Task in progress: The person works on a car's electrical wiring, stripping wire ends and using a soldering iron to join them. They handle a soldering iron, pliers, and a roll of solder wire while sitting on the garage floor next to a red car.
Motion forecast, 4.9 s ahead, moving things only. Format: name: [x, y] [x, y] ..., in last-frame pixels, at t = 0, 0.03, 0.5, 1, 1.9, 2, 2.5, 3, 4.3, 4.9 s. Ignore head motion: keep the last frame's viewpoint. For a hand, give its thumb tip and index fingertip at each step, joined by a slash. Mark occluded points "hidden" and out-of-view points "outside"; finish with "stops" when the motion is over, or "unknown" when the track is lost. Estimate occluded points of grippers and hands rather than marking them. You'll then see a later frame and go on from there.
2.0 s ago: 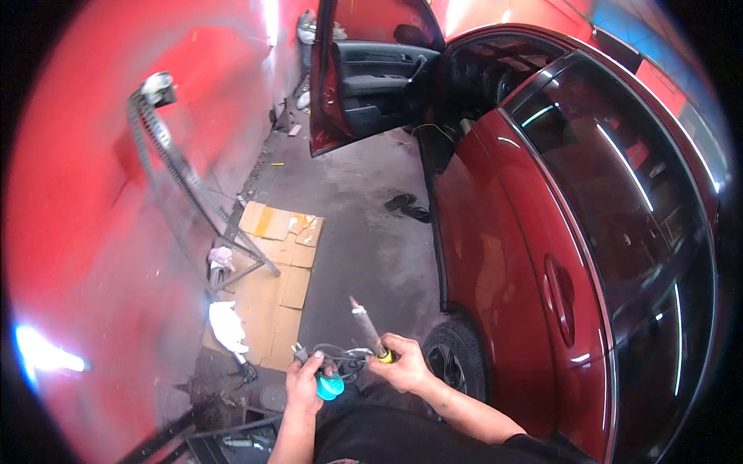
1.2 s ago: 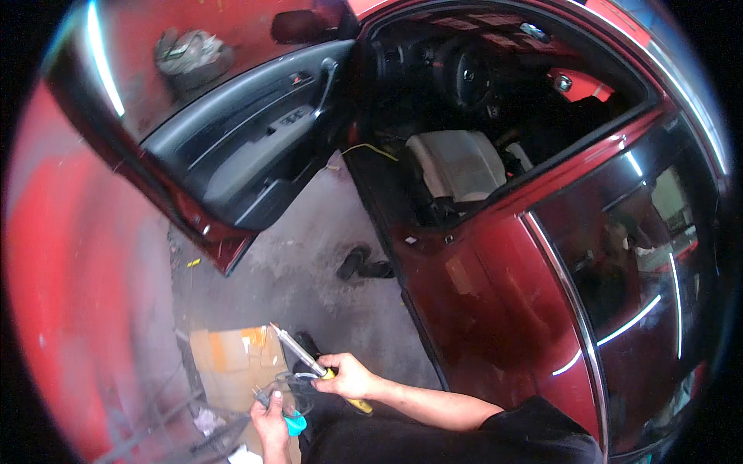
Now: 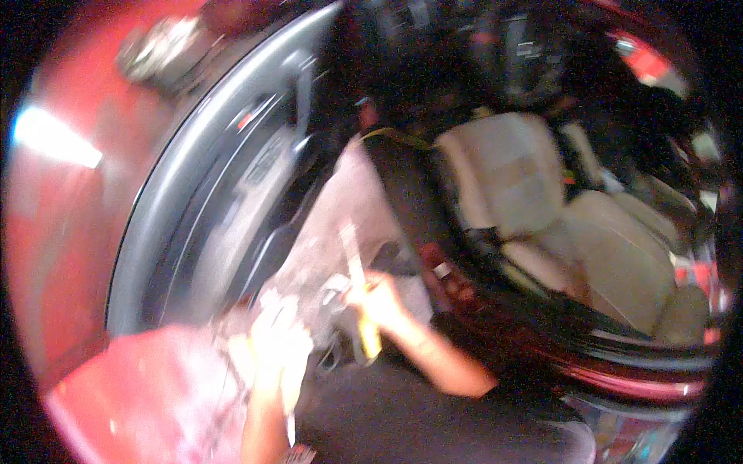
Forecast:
yellow-handled soldering iron with grey cord: [362, 299] [365, 297] [383, 283] [337, 324] [359, 338] [350, 348] [326, 360] [329, 363] [348, 338] [331, 340]
teal spool of solder wire: [304, 350] [304, 345] [201, 417] [232, 419] [280, 416] [281, 409] [286, 402] [290, 408] [290, 390] [279, 397]
left hand: [291, 318]/[291, 309] [293, 315]/[294, 307] [176, 394]/[173, 393] outside [269, 391]/[280, 397] [276, 384]/[281, 386] [278, 396]/[284, 389] [290, 383]/[292, 380] [284, 372]/[291, 367] [273, 383]/[272, 375]
right hand: [346, 298]/[346, 293] [348, 293]/[348, 288] [379, 269]/[381, 268] [369, 285]/[372, 277] [324, 355]/[329, 350] [318, 361]/[321, 354] [308, 357]/[310, 355] [313, 358]/[314, 355] [367, 313]/[363, 324] [346, 314]/[341, 321]

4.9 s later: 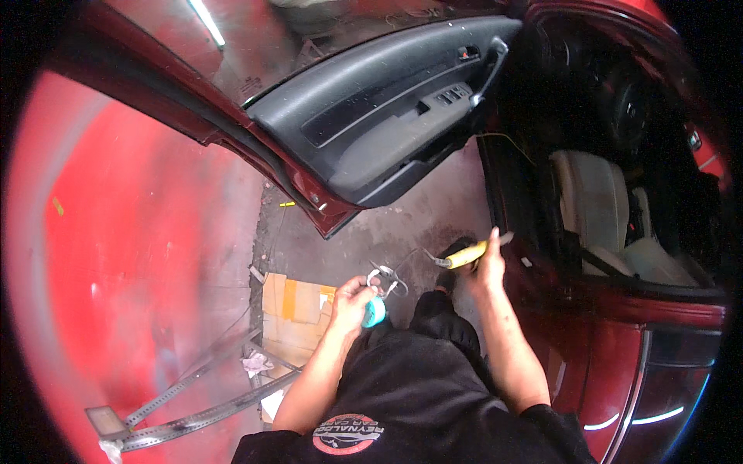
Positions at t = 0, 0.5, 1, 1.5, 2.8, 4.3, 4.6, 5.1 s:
yellow-handled soldering iron with grey cord: [474, 252] [428, 288] [377, 280] [417, 295] [399, 255] [477, 167] [490, 168] [487, 164]
teal spool of solder wire: [373, 311] [371, 320] [379, 324] [381, 321] [371, 290] [456, 210] [460, 198] [449, 213]
left hand: [375, 290]/[376, 282] [370, 297]/[373, 286] [388, 302]/[390, 295] [389, 300]/[393, 293] [372, 273]/[367, 264] [468, 197]/[476, 194] [469, 187]/[472, 187] [452, 197]/[451, 197]
right hand: [498, 230]/[480, 243] [441, 281]/[438, 295] [402, 290]/[407, 282] [419, 295]/[410, 281] [419, 231]/[420, 245] [493, 153]/[482, 167] [527, 138]/[513, 141] [532, 119]/[521, 128]

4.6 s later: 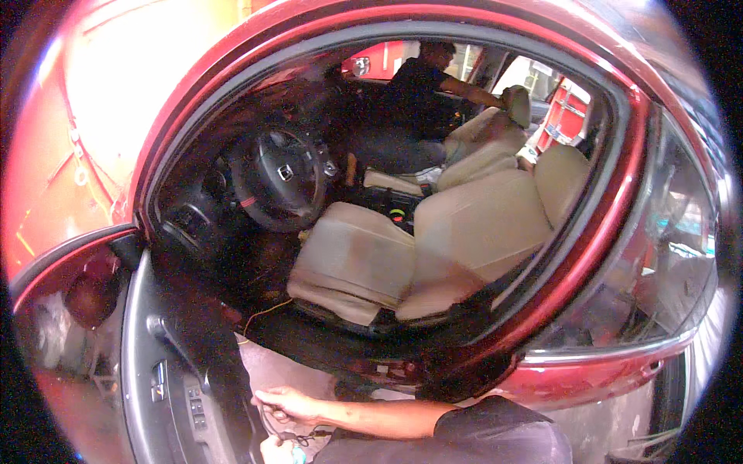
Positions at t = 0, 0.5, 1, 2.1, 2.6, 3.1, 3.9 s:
yellow-handled soldering iron with grey cord: [279, 432] [274, 430] [276, 424] [285, 405] [291, 431] [294, 418] [303, 419]
teal spool of solder wire: [298, 456] [308, 459] [303, 453] [318, 463] outside [318, 455] [314, 458]
left hand: [290, 443]/[291, 438] [294, 451]/[294, 448] [290, 442]/[292, 438] [307, 453]/[305, 446] [309, 449]/[308, 448] [297, 436]/[300, 433] [294, 444]/[292, 437]
right hand: [259, 394]/[258, 406] [241, 394]/[248, 410] [264, 422]/[281, 432] [275, 377]/[289, 391] [310, 441]/[313, 434] [305, 428]/[302, 420] [313, 408]/[319, 399]

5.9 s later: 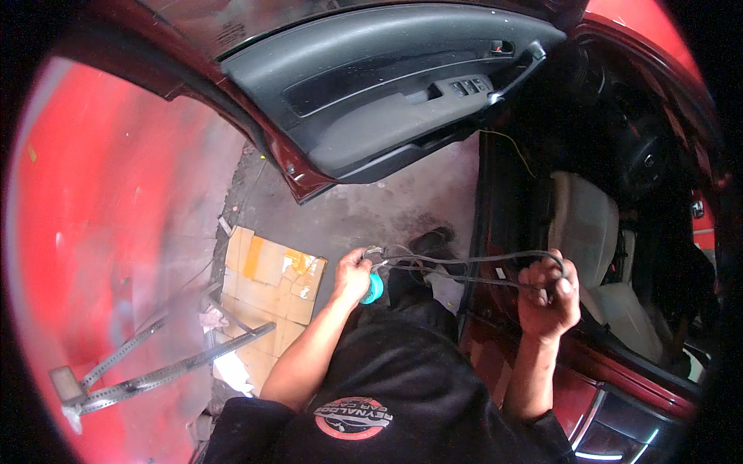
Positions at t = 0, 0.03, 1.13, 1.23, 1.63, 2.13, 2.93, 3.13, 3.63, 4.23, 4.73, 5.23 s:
yellow-handled soldering iron with grey cord: [435, 264] [432, 265] [376, 289] [350, 280] [357, 272] [379, 258] [362, 287] [369, 289] [341, 275] [358, 284] [353, 284] [383, 257]
teal spool of solder wire: [371, 288] [369, 287] [338, 294] [344, 303] [350, 313] [331, 301] [326, 310] [338, 316] [377, 324] [331, 302] [352, 319] [331, 311]
left hand: [368, 263]/[371, 251] [366, 263]/[369, 251] [330, 272]/[340, 264] [336, 278]/[347, 270] [344, 286]/[356, 279] [319, 278]/[329, 268] [322, 284]/[334, 275] [342, 288]/[351, 279] [379, 290]/[378, 281] [321, 273]/[327, 267] [340, 284]/[348, 273] [330, 275]/[335, 275]
right hand: [569, 284]/[554, 277] [577, 289]/[559, 284] [487, 310]/[492, 307] [447, 304]/[456, 290] [373, 282]/[368, 274] [473, 233]/[467, 237] [413, 309]/[421, 300] [412, 313]/[416, 305] [395, 303]/[397, 289] [457, 296]/[458, 302] [379, 295]/[380, 271] [416, 277]/[418, 279]

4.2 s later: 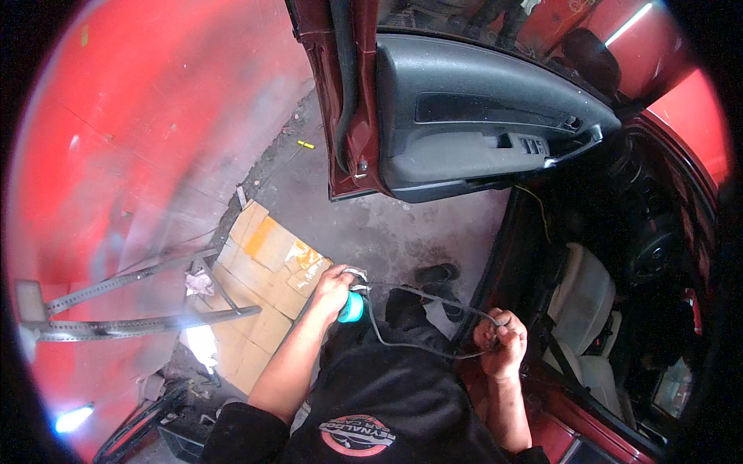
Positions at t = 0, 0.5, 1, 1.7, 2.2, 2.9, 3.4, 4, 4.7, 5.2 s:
yellow-handled soldering iron with grey cord: [395, 296] [389, 295] [429, 277] [404, 281] [430, 283] [427, 317] [482, 296] [462, 351] [466, 299] [505, 318]
teal spool of solder wire: [351, 306] [377, 328] [357, 316] hidden hidden hidden hidden hidden hidden [385, 324]
left hand: [351, 275]/[357, 271] [375, 292]/[385, 283] [367, 280]/[370, 281] [364, 289]/[360, 289] [399, 301]/[398, 304] [418, 307]/[419, 313] [406, 308]/[409, 300] [409, 335]/[412, 336] [403, 314]/[397, 294] [408, 304]/[412, 297]
right hand: [493, 328]/[491, 335] [414, 312]/[421, 289] [461, 303]/[461, 306] [422, 274]/[414, 273] [439, 264]/[430, 278] [433, 322]/[440, 308] [540, 260]/[534, 255] [564, 318]/[561, 305] [474, 319]/[490, 286] [456, 340]/[462, 328]

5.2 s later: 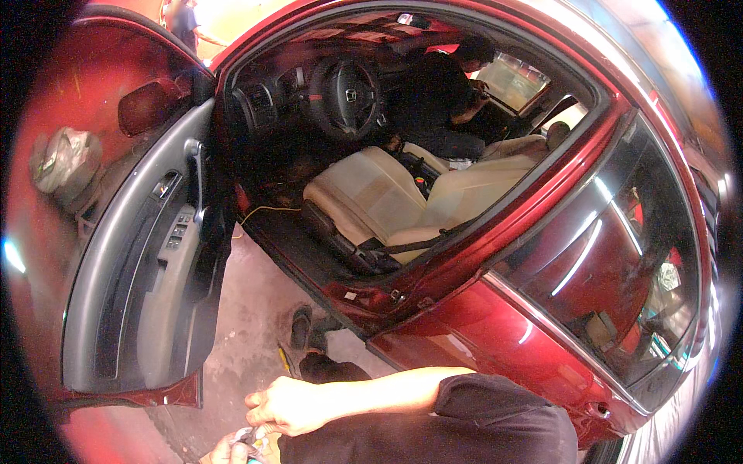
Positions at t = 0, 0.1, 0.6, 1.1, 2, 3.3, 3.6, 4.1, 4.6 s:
yellow-handled soldering iron with grey cord: [284, 360] [281, 359] [279, 362] [224, 349] [242, 357] [285, 438] [267, 434] [275, 391] [302, 431]
teal spool of solder wire: [253, 461] [249, 460] [276, 462] [300, 415] [282, 424] outside outside outside outside
left hand: [240, 440]/[241, 431] [234, 438]/[235, 430] [257, 440]/[250, 432] [301, 397]/[302, 377] [271, 405]/[268, 404] outside unknown
right hand: [264, 433]/[258, 422] [261, 433]/[254, 421] [241, 269]/[230, 299] [168, 188]/[134, 259] outside/[239, 39] [295, 410]/[289, 406] [293, 415]/[286, 409] [285, 388]/[284, 388] [297, 436]/[308, 438]

